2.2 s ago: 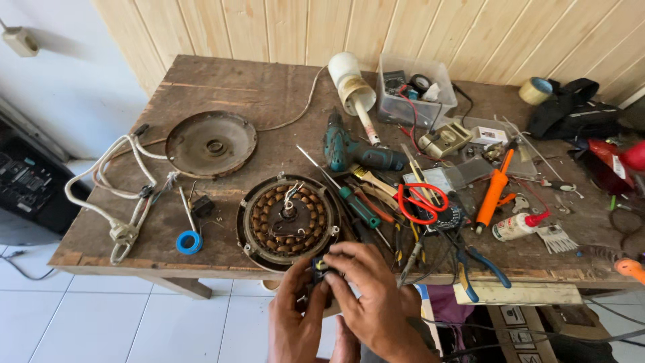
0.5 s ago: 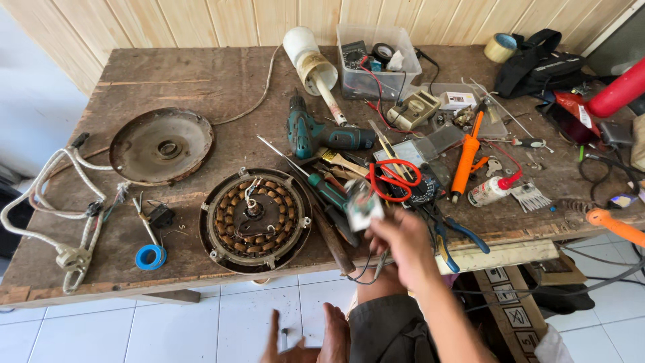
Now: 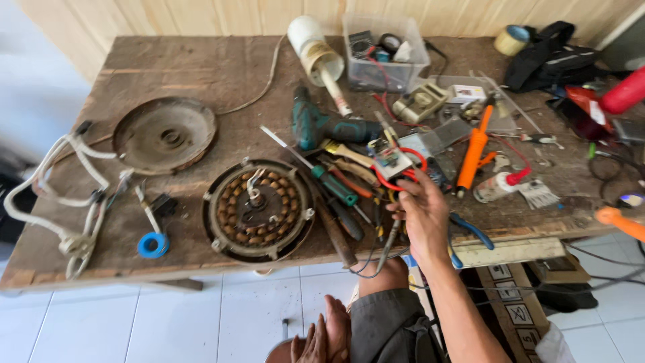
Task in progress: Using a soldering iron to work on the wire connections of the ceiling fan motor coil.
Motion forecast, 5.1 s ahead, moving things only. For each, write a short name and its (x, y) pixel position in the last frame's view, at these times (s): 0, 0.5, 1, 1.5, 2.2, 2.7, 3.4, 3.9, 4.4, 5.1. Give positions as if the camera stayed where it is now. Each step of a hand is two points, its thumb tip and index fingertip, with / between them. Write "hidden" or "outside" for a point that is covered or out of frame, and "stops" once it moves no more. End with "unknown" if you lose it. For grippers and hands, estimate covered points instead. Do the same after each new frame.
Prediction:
right hand: (405, 200)/(417, 176) (290, 248)/(284, 241) (266, 236)/(254, 233) (273, 233)/(265, 234) (281, 229)/(280, 221) (276, 221)/(276, 222) (305, 198)/(299, 195) (307, 227)/(309, 216) (271, 225)/(272, 222) (272, 225)/(273, 222)

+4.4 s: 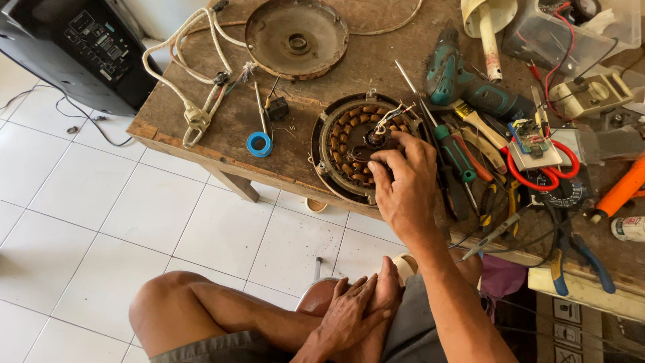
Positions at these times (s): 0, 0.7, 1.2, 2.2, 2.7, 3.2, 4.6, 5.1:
left hand: (388, 318)/(378, 281) (389, 318)/(377, 281) (389, 318)/(376, 281) (371, 278)/(377, 250) (333, 272)/(321, 232) (324, 277)/(307, 254) (315, 271)/(309, 277) (320, 273)/(312, 276)
right hand: (373, 168)/(375, 165) (374, 168)/(376, 166) (378, 166)/(378, 166) (333, 303)/(325, 265) (381, 266)/(320, 247) (384, 297)/(391, 269) outside outside

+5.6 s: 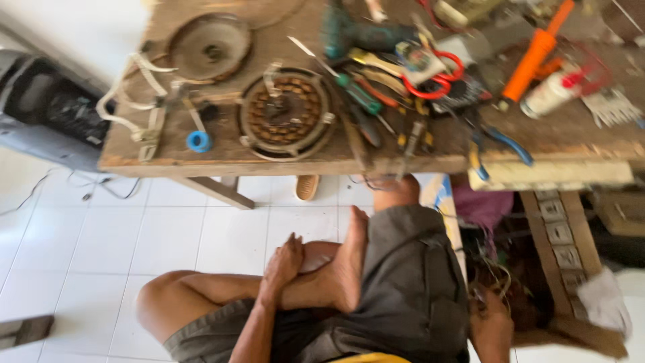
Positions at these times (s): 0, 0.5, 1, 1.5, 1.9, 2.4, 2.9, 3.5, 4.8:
left hand: (304, 247)/(302, 242) (302, 244)/(299, 238) (306, 241)/(306, 235) (306, 241)/(306, 237) (305, 242)/(305, 244) (304, 241)/(305, 243) (305, 242)/(305, 244) (305, 242)/(305, 242) (294, 233)/(294, 219)
right hand: (470, 300)/(474, 292) (341, 250)/(338, 222) (340, 254)/(339, 235) (337, 253)/(339, 237) (338, 254)/(338, 237) (338, 253)/(338, 236) (338, 254)/(339, 237) (339, 254)/(337, 237) (407, 108)/(406, 108)

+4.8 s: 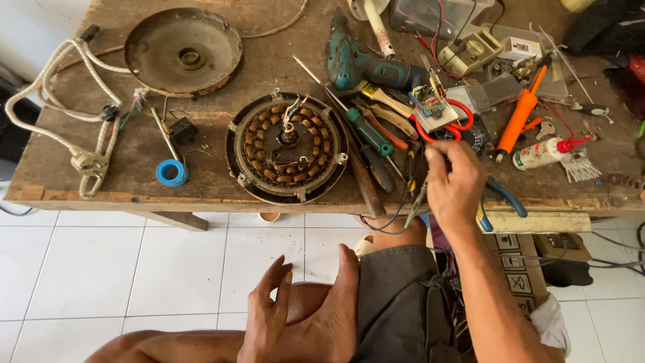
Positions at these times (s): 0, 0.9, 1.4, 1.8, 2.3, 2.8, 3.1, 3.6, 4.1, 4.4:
thin wire piece with black sleeve: hidden (276, 249) (308, 250) (297, 262) (280, 261) (277, 259) (283, 257) (280, 266) (257, 258) (267, 250)
left hand: (291, 284)/(287, 263) (281, 261)/(290, 253) (305, 261)/(314, 251) (294, 272)/(297, 272) (276, 264)/(278, 273) (269, 261)/(270, 266) (280, 272)/(283, 271) (284, 274)/(283, 273) (262, 268)/(273, 273) (260, 265)/(270, 257)
right hand: (431, 158)/(430, 157) (365, 166)/(369, 168) (325, 268)/(317, 258) (300, 271)/(304, 279) (288, 273)/(286, 273) (283, 266)/(288, 270) (289, 262)/(290, 267) (290, 274)/(294, 278) (300, 274)/(302, 270) (476, 202)/(493, 193)

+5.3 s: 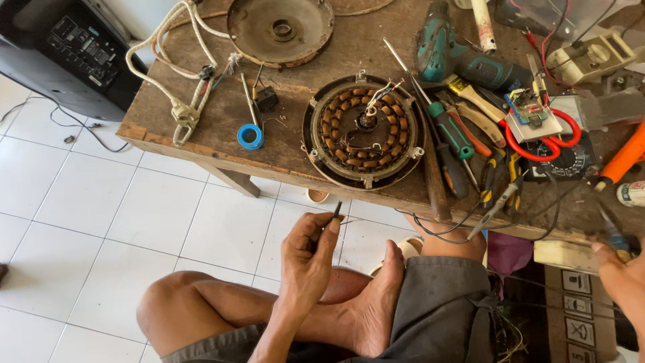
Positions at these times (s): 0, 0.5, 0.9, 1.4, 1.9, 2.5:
blue and yellow long-nose pliers: (477, 251) (420, 276) (383, 270) (384, 263) (377, 270) (382, 270)
thin wire piece with black sleeve: (337, 213) (366, 218) (357, 225) (356, 226) (366, 222) (364, 224)
left hand: (336, 228)/(341, 227) (357, 238)/(361, 223) (342, 241)/(348, 226) (339, 244)/(347, 230) (344, 243)/(348, 230) (348, 240)/(349, 246)

